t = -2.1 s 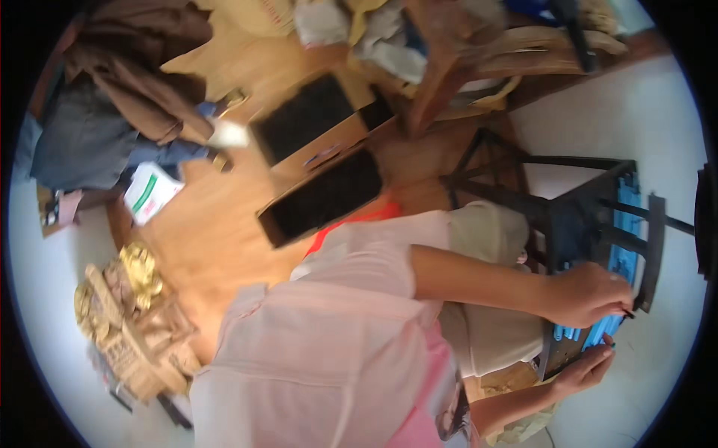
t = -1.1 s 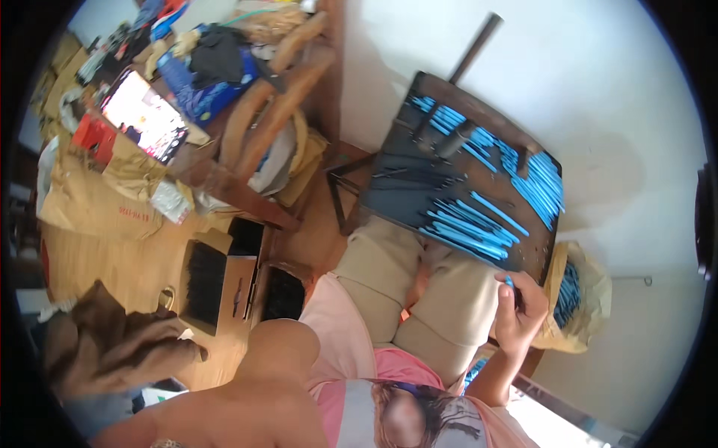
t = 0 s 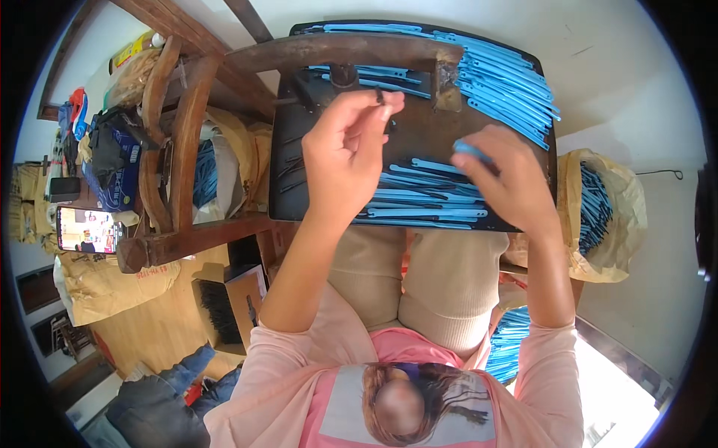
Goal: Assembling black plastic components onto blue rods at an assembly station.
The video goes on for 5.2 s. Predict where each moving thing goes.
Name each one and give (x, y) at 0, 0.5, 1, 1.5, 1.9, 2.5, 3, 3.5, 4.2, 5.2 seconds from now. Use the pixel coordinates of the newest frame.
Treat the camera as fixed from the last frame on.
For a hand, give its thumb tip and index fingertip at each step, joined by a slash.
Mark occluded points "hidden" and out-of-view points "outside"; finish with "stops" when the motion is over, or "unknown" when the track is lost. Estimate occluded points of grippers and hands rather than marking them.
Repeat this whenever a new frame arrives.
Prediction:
blue plastic rod: (469, 150) (425, 101) (438, 112) (450, 123) (462, 135) (484, 162) (478, 157) (506, 118) hidden (427, 286)
thin black plastic strip: (381, 103) (409, 97) (423, 96) (418, 96) (449, 122) hidden hidden hidden hidden hidden
left hand: (384, 110)/(388, 98) (406, 109)/(405, 99) (415, 111)/(414, 100) (412, 111)/(412, 102) (422, 154)/(426, 141) (332, 174)/(336, 160) (333, 174)/(339, 156) (322, 177)/(333, 160) (345, 171)/(352, 161) (239, 292)/(238, 286)
right hand: (457, 160)/(464, 148) (434, 118)/(436, 108) (441, 114)/(443, 101) (439, 117)/(437, 104) (425, 139)/(439, 132) (474, 166)/(474, 150) (471, 172)/(467, 155) (499, 119)/(500, 100) (503, 125)/(504, 108) (378, 268)/(379, 198)

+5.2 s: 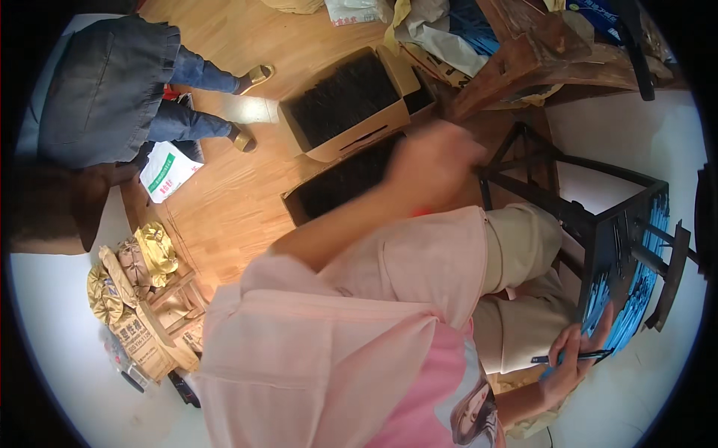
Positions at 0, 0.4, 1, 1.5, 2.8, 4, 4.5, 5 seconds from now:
cardboard box of black plastic parts: (346, 105) (336, 101) (336, 114) (286, 174) (354, 109) (385, 113) stops
blue plastic rod: (572, 357) (435, 99) (396, 99) (339, 171) hidden (530, 367) (577, 401) (610, 335)
blue plastic rod: hidden hidden hidden hidden hidden (553, 314) (588, 390) (626, 315)
thin black plastic strip: hidden hidden hidden hidden hidden (559, 246) (629, 290) (642, 296)
left hand: (474, 159)/(469, 149) (298, 124)/(281, 132) (288, 149)/(288, 159) (239, 216)/(242, 227) (319, 135)/(317, 142) (562, 264)/(542, 266) (624, 293)/(619, 297) (638, 296)/(640, 296)
right hand: (578, 325)/(606, 303) (413, 111)/(440, 109) (387, 115)/(393, 116) (337, 180)/(344, 186) (412, 100)/(419, 105) (550, 363)/(553, 329) (594, 390)/(591, 380) (611, 328)/(623, 321)

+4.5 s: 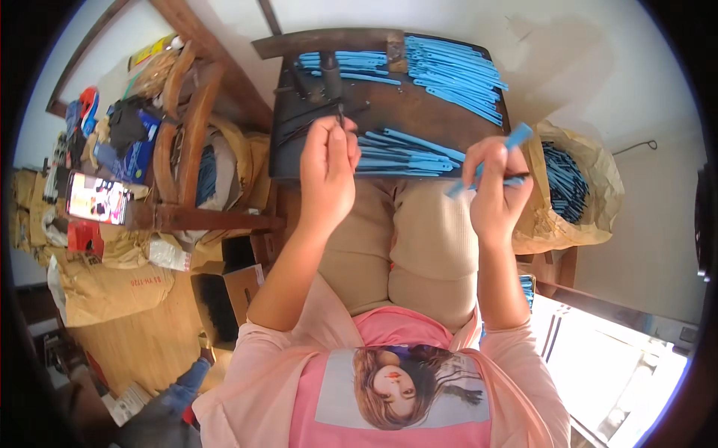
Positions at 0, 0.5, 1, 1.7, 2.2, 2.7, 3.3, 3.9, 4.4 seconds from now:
blue plastic rod: (505, 179) (433, 118) (436, 109) (430, 118) (451, 131) (491, 118) (495, 130) (551, 120) (549, 115)
blue plastic rod: (489, 160) (408, 94) (410, 91) (398, 96) hidden hidden hidden hidden hidden
thin black plastic strip: (341, 118) (381, 73) (386, 77) (403, 105) hidden hidden hidden hidden hidden
blue plastic rod: hidden hidden hidden hidden hidden (458, 103) (462, 114) (502, 110) (529, 110)
left hand: (340, 129)/(353, 131) (379, 83)/(381, 78) (383, 84)/(385, 80) (382, 96)/(382, 91) (379, 126)/(382, 115) (324, 129)/(325, 112) (322, 127)/(328, 113) (330, 131)/(332, 119) (324, 101)/(325, 95)
right hand: (491, 149)/(473, 157) (423, 118)/(415, 99) (414, 106)/(408, 80) (394, 115)/(397, 93) (420, 114)/(438, 120) (486, 121)/(489, 109) (488, 135)/(489, 124) (518, 102)/(516, 103) (519, 95)/(516, 91)

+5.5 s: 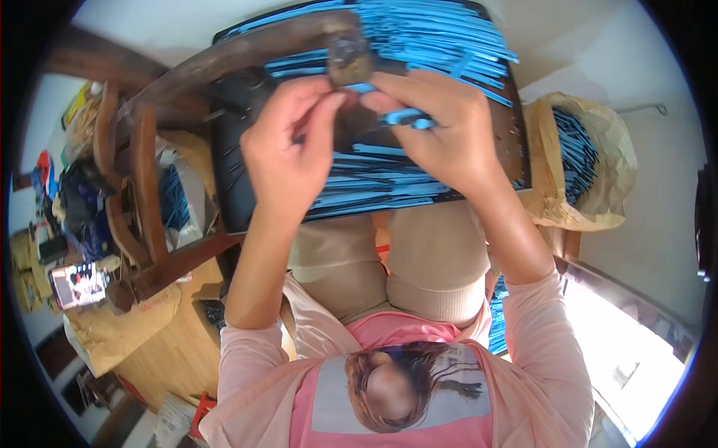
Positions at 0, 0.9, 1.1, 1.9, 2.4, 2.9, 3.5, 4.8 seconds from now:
blue plastic rod: (406, 119) (311, 137) (404, 129) (481, 76) hidden hidden hidden (434, 279)
blue plastic rod: (361, 88) (270, 112) (362, 98) hidden hidden hidden hidden hidden
blue plastic rod: (438, 92) (438, 92) (438, 92) (438, 92) (455, 103) hidden hidden (395, 250)
left hand: (333, 98)/(329, 86) (296, 147)/(294, 142) (321, 161)/(322, 150) (277, 157)/(269, 142) (296, 166)/(291, 150) (290, 158)/(283, 147) (246, 185)/(232, 182) (298, 245)/(302, 230)
right hand: (387, 114)/(367, 83) (331, 155)/(337, 131) (391, 130)/(430, 119) (458, 79)/(472, 71) (459, 66)/(477, 78) (473, 47)/(479, 52) (492, 111)/(485, 99) (418, 267)/(390, 239)

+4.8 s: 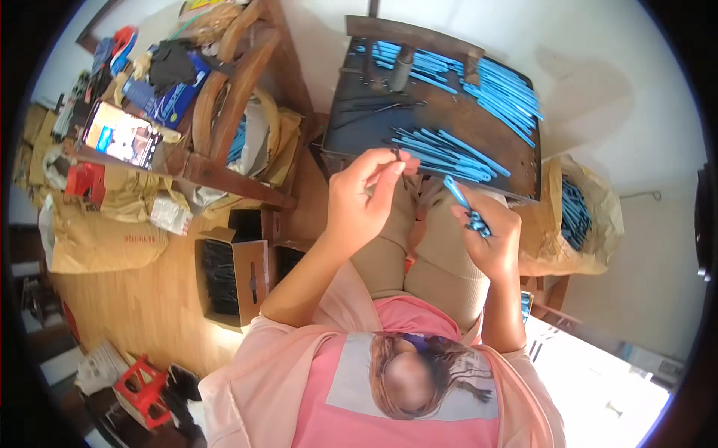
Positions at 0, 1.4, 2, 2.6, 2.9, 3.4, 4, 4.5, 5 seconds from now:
blue plastic rod: (478, 224) (482, 124) (486, 132) (539, 140) (567, 146) (532, 145) (562, 153) (536, 139) (477, 125)
blue plastic rod: (458, 194) (465, 103) (471, 105) hidden hidden hidden hidden hidden hidden
thin black plastic strip: (397, 159) (443, 89) (462, 104) hidden hidden hidden hidden hidden hidden
blue plastic rod: hidden hidden (505, 119) (505, 119) (505, 119) (505, 119) (516, 127) (520, 122) (463, 101)
thin black plastic strip: hidden hidden hidden hidden hidden hidden (398, 84) (435, 94) (441, 91)
left hand: (396, 165)/(402, 157) (440, 96)/(439, 90) (453, 130)/(459, 118) (383, 124)/(387, 111) (374, 124)/(382, 108) (365, 121)/(375, 107) (400, 98)/(404, 91) (431, 98)/(431, 90) (438, 99)/(439, 90)
right hand: (465, 218)/(459, 182) (471, 126)/(466, 99) (462, 122)/(468, 104) (524, 121)/(527, 123) (551, 125)/(551, 128) (525, 149)/(531, 139) (541, 152)/(542, 148) (509, 126)/(514, 119) (469, 119)/(464, 86)

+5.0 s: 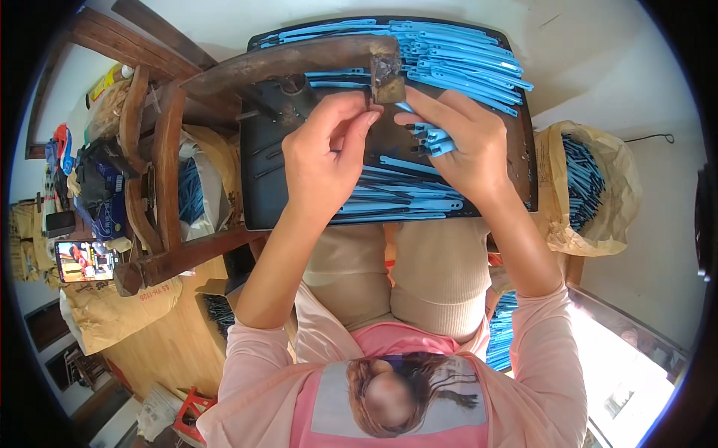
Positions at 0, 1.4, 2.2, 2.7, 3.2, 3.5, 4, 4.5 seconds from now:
blue plastic rod: (433, 140) (456, 168) (524, 120) (444, 114) (440, 134) (444, 131) (447, 137) (439, 163)
blue plastic rod: (406, 108) (434, 139) hidden hidden hidden hidden hidden hidden
blue plastic rod: hidden hidden (440, 91) (423, 104) (395, 108) (400, 106) (401, 107) (396, 131)
thin black plastic strip: hidden hidden (324, 129) (328, 107) (368, 95) (374, 94) (374, 92) hidden
left hand: (368, 116)/(366, 103) (384, 166)/(385, 154) (310, 158)/(318, 141) (325, 121)/(325, 111) (362, 111)/(363, 99) (368, 109)/(369, 96) (366, 108)/(368, 100) (383, 147)/(392, 138)
right hand: (421, 128)/(399, 89) (408, 143)/(422, 132) (444, 102)/(446, 82) (444, 120)/(441, 101) (413, 131)/(408, 102) (403, 118)/(403, 98) (406, 117)/(405, 96) (397, 156)/(389, 121)

